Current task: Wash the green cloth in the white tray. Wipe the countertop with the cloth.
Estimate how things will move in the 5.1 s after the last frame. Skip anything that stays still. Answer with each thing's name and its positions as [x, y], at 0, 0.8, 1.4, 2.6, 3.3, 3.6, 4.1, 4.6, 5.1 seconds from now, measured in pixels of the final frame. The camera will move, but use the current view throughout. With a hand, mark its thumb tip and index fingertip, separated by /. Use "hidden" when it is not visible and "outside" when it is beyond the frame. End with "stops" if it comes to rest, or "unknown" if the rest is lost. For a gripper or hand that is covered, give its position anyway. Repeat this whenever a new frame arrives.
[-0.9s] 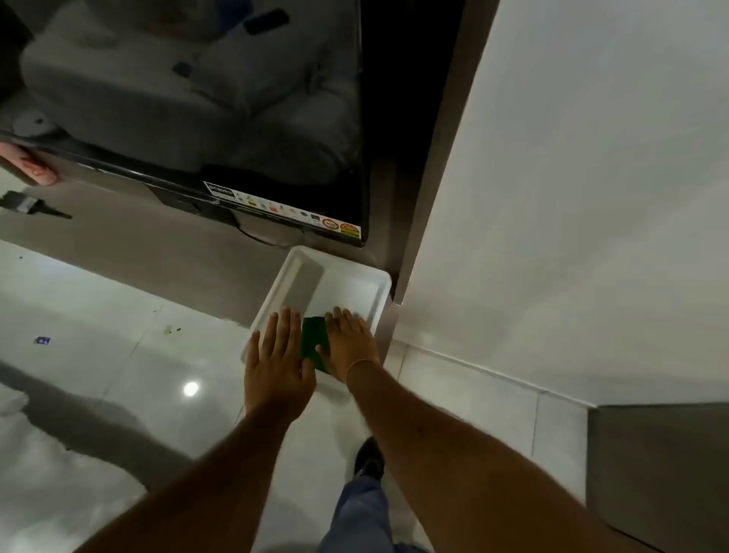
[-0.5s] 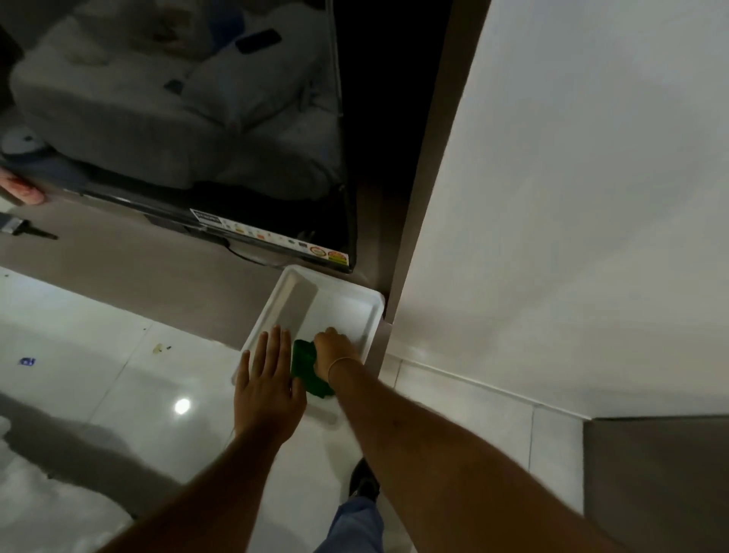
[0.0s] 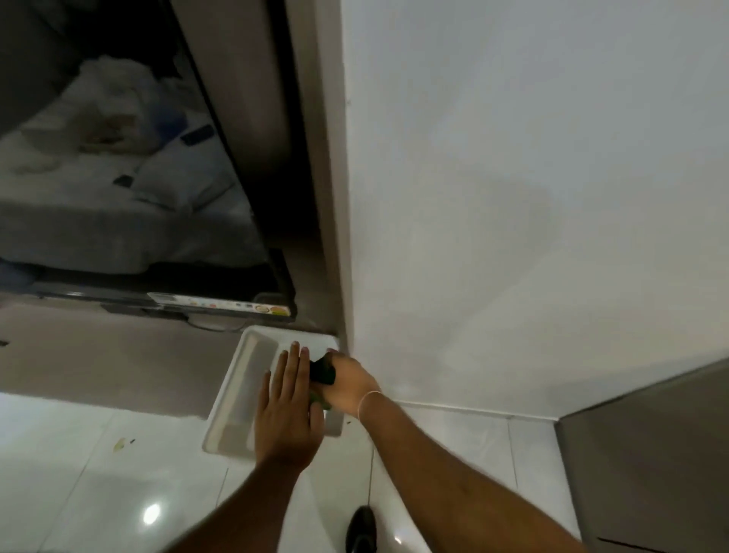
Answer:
green cloth: [321, 377] outside outside outside outside outside outside outside outside
left hand: [312, 398]/[303, 355] outside outside outside outside outside outside outside outside
right hand: [305, 381]/[316, 376] outside outside outside outside outside outside outside outside

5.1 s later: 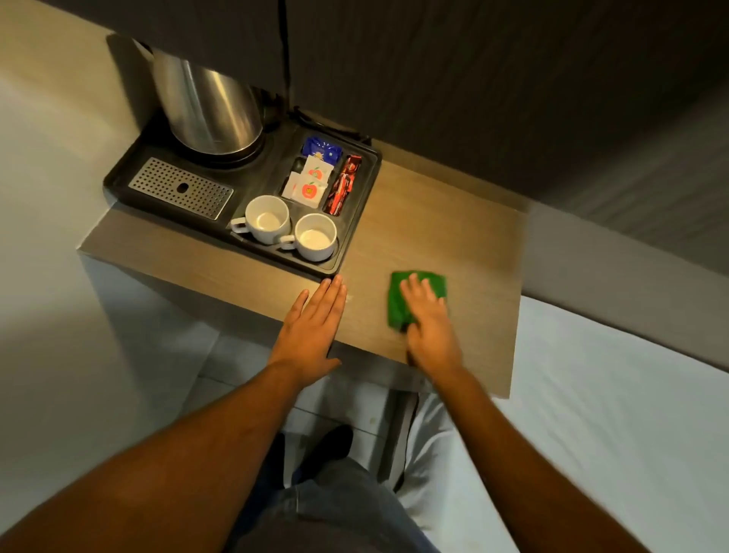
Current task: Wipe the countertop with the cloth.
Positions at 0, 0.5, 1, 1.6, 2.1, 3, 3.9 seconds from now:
green cloth: [416, 299] [478, 218] [504, 225] [504, 304] [466, 341] [386, 275] outside
left hand: [340, 363]/[338, 283] [340, 365]/[340, 285] [338, 364]/[339, 284] [333, 360]/[340, 284] [331, 361]/[339, 285] [327, 338]/[347, 272] outside
right hand: [420, 323]/[411, 278] [469, 234]/[482, 202] [498, 247]/[506, 216] [499, 335]/[505, 293] [461, 371]/[464, 324] [401, 299]/[395, 264] outside

